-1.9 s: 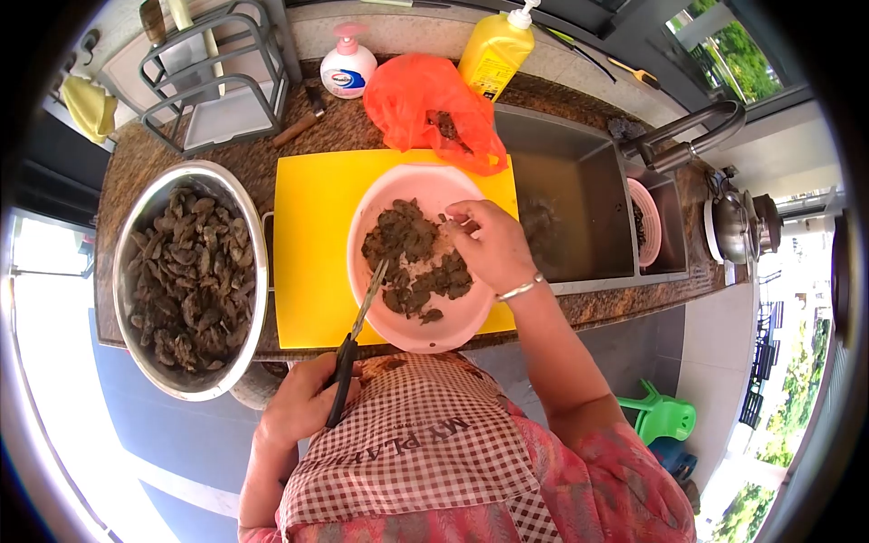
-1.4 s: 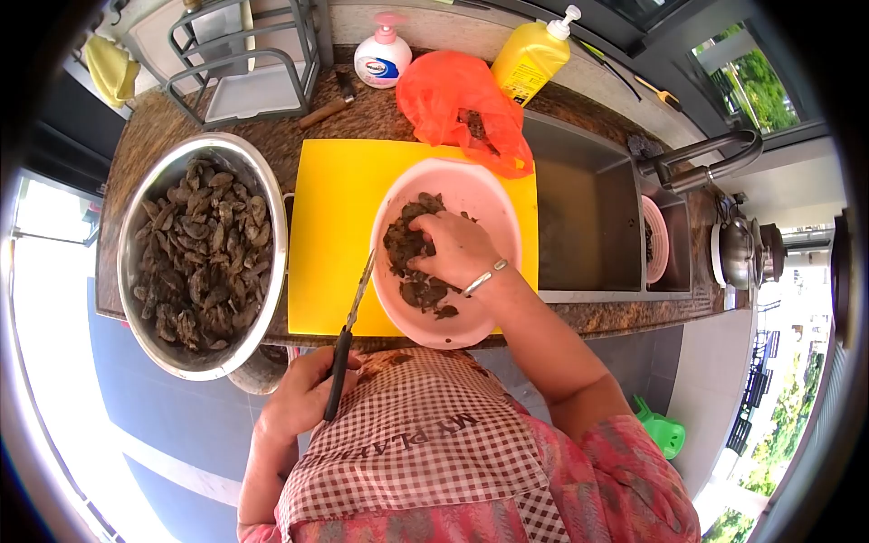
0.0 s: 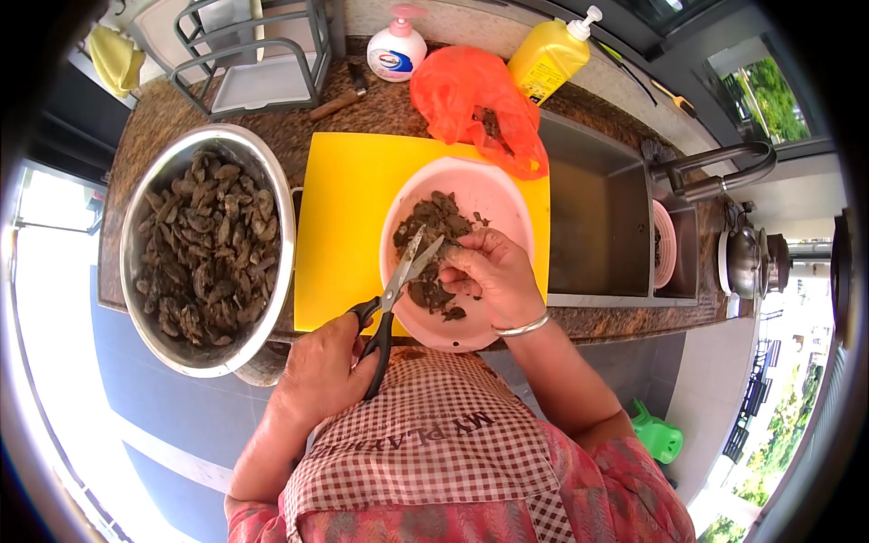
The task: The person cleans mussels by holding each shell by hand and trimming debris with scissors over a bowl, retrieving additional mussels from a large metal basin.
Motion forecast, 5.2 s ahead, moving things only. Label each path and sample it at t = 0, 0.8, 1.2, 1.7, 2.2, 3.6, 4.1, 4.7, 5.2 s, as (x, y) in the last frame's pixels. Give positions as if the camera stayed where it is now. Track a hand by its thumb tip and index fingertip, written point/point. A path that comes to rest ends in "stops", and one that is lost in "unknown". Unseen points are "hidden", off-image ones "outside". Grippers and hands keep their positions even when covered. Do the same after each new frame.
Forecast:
black-handled kitchen scissors: (388, 300) (408, 296) (409, 296) (416, 304) (528, 410) (361, 285) (410, 317) (410, 330) (399, 313)
muddy mussel: (447, 251) (446, 257) (442, 266) (466, 253) (483, 254) (470, 225) (487, 246) (480, 258) (493, 267)
left hand: (372, 350)/(351, 339) (403, 343)/(384, 339) (400, 340)/(385, 340) (415, 357)/(419, 364) (439, 517)/(405, 469) (360, 360)/(354, 343) (388, 371)/(362, 361) (383, 379)/(361, 376) (385, 367)/(373, 365)
right hand: (453, 250)/(457, 244) (448, 257)/(456, 247) (445, 263)/(450, 259) (472, 254)/(476, 246) (467, 261)/(474, 240) (472, 227)/(461, 220) (488, 253)/(482, 235) (482, 269)/(477, 247) (499, 268)/(498, 257)

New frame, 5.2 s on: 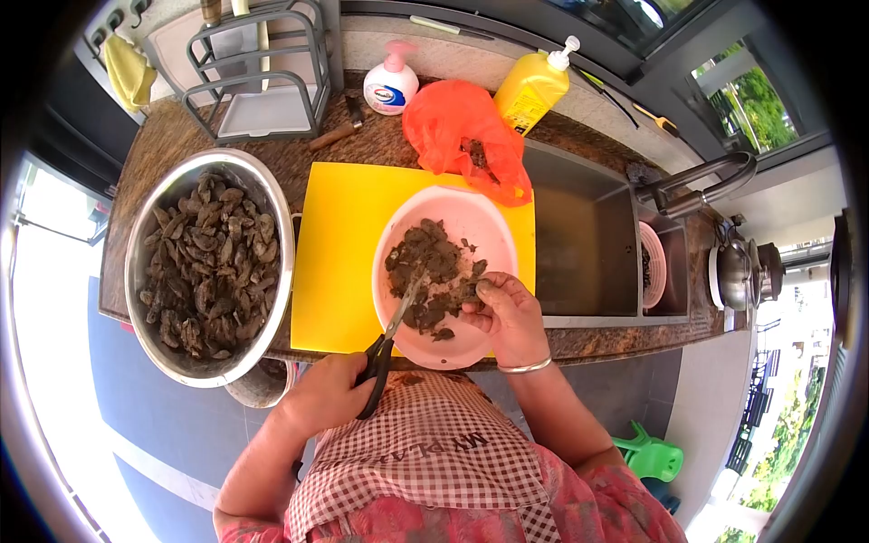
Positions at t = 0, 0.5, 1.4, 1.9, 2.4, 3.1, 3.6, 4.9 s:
black-handled kitchen scissors: (390, 331) (409, 339) (402, 338) (378, 321) (381, 331) (376, 332) (395, 325) (407, 328)
muddy mussel: (477, 286) (455, 298) (458, 286) (513, 273) hidden hidden hidden hidden
muddy mussel: hidden hidden hidden hidden hidden (467, 230) (473, 238) (456, 267)
left hand: (376, 381)/(364, 380) (393, 383)/(371, 375) (392, 387)/(389, 373) (372, 368)/(364, 372) (375, 379)/(363, 372) (369, 381)/(361, 371) (385, 376)/(380, 365) (405, 372)/(401, 382)
right hand: (482, 287)/(481, 277) (462, 300)/(463, 282) (468, 298)/(457, 283) (525, 280)/(522, 267) (462, 241)/(466, 225) (473, 243)/(463, 219) (478, 244)/(475, 226) (473, 274)/(459, 268)

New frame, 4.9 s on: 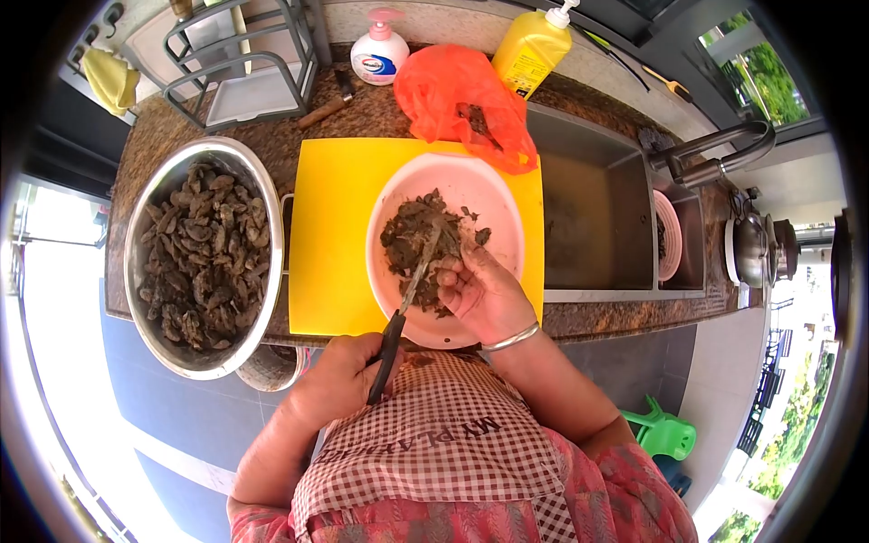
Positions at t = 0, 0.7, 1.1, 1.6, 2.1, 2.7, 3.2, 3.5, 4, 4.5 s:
black-handled kitchen scissors: (402, 310) (408, 305) (402, 312) (393, 309) (352, 315) (188, 376) (174, 386) (208, 345) (424, 305) (442, 319)
muddy mussel: (452, 242) (468, 246) (569, 218) (554, 234) (576, 222) hidden hidden hidden hidden hidden
muddy mussel: hidden hidden hidden hidden hidden (187, 271) (171, 259) (247, 236) (483, 256) (512, 254)
left hand: (401, 358)/(397, 368) (405, 358)/(401, 348) (389, 364)/(376, 352) (382, 361)/(372, 348) (341, 371)/(327, 370) (209, 415)/(216, 403) (196, 419)/(203, 405) (236, 384)/(243, 376) (419, 356)/(413, 343) (438, 359)/(429, 344)
right hand: (471, 249)/(456, 242) (485, 253)/(452, 263) (572, 223)/(552, 224) (578, 247)/(548, 265) (567, 219)/(569, 217) (201, 271)/(182, 259) (172, 257)/(178, 263) (256, 239)/(248, 232) (490, 275)/(480, 266) (530, 261)/(509, 245)

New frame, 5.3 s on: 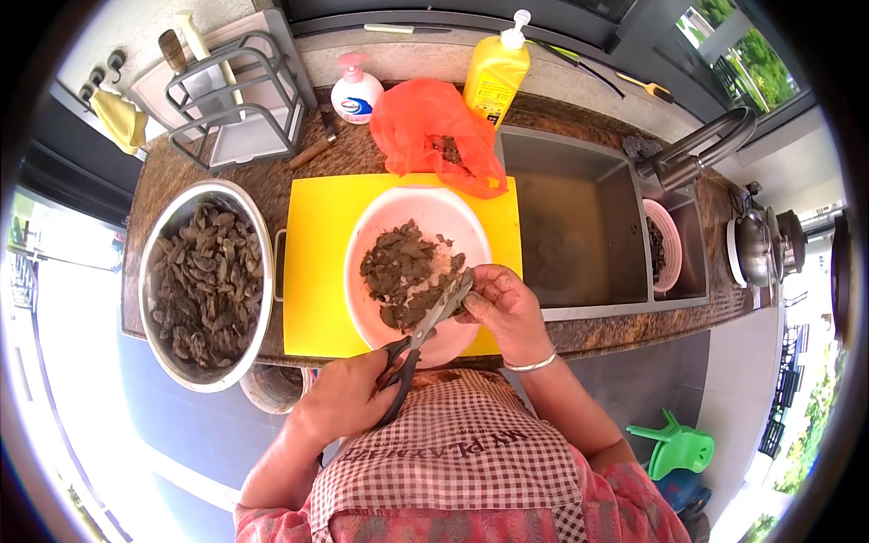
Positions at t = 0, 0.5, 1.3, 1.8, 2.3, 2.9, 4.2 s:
black-handled kitchen scissors: (418, 337) (392, 323) (340, 352) (312, 345) (302, 343) (320, 330) (353, 325)
large muddy mussel clump: hidden hidden (160, 241) (159, 262) (166, 279) (222, 234) (419, 266)
left hand: (401, 378)/(381, 376) (394, 368)/(395, 381) (331, 393)/(320, 380) (307, 382)/(303, 367) (296, 384)/(294, 366) (310, 379)/(305, 375) (345, 371)/(344, 362)
right hand: (468, 297)/(470, 275) (462, 291)/(456, 270) (258, 237)/(250, 213) (178, 265)/(161, 255) (188, 288)/(181, 274) (267, 234)/(255, 184) (426, 269)/(422, 259)

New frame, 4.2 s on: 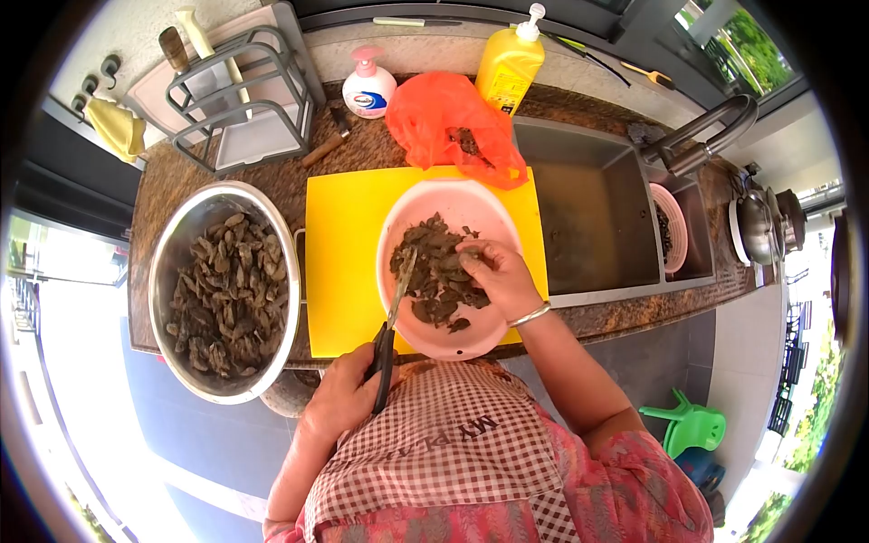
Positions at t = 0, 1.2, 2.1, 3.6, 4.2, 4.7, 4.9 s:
black-handled kitchen scissors: (390, 322) (413, 321) (417, 336) (422, 350) (421, 344) (372, 325) (378, 326)
large muddy mussel clump: (458, 258) (430, 251) (444, 271) (468, 281) (444, 289) stops
small muddy mussel: hidden hidden hidden (489, 290) (465, 298) hidden hidden
left hand: (386, 370)/(382, 361) (416, 365)/(417, 367) (408, 379)/(382, 375) (401, 389)/(409, 422) (411, 384)/(421, 404) (359, 371)/(391, 387) (367, 374)/(395, 389)
right hand: (460, 261)/(454, 251) (449, 276)/(444, 274) (460, 297)/(466, 287) (506, 297)/(496, 296) (480, 313)/(466, 309) (562, 250)/(571, 227) (465, 292)/(458, 272)

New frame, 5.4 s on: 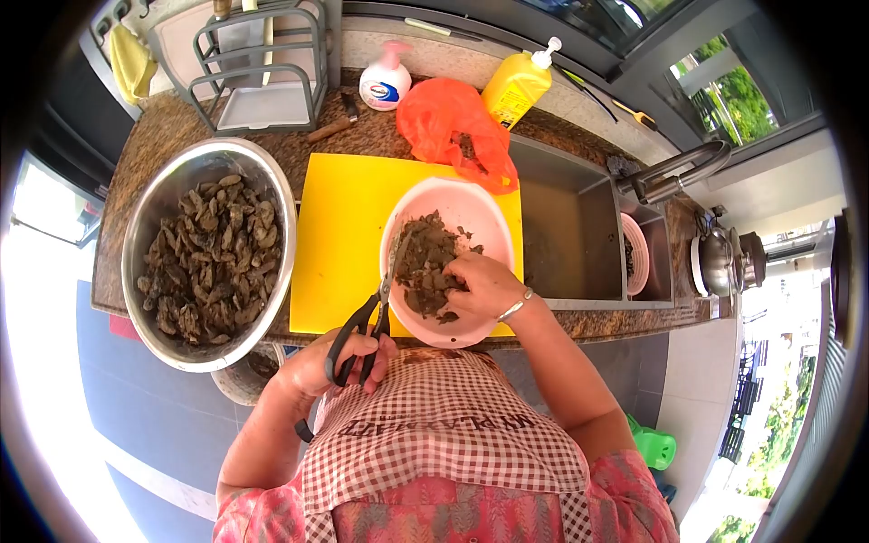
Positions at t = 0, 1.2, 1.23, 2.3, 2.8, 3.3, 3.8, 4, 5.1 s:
black-handled kitchen scissors: (384, 291) (414, 307) (415, 307) (415, 297) (417, 298) (416, 284) (413, 294) (418, 287) (417, 304)
large muddy mussel clump: (439, 281) (460, 242) (460, 243) (449, 245) (449, 247) (447, 247) (450, 252) (461, 260) (472, 248)
left hand: (372, 338)/(389, 356) (406, 350)/(402, 366) (406, 349)/(404, 367) (407, 339)/(411, 354) (411, 338)/(409, 358) (393, 323)/(411, 354) (407, 337)/(410, 358) (402, 328)/(412, 353) (408, 345)/(405, 360)
right hand: (456, 294)/(453, 274) (477, 245)/(466, 246) (478, 245)/(466, 246) (462, 254)/(454, 248) (466, 249)/(455, 250) (467, 249)/(452, 249) (472, 250)/(457, 248) (482, 250)/(461, 242) (467, 262)/(472, 242)

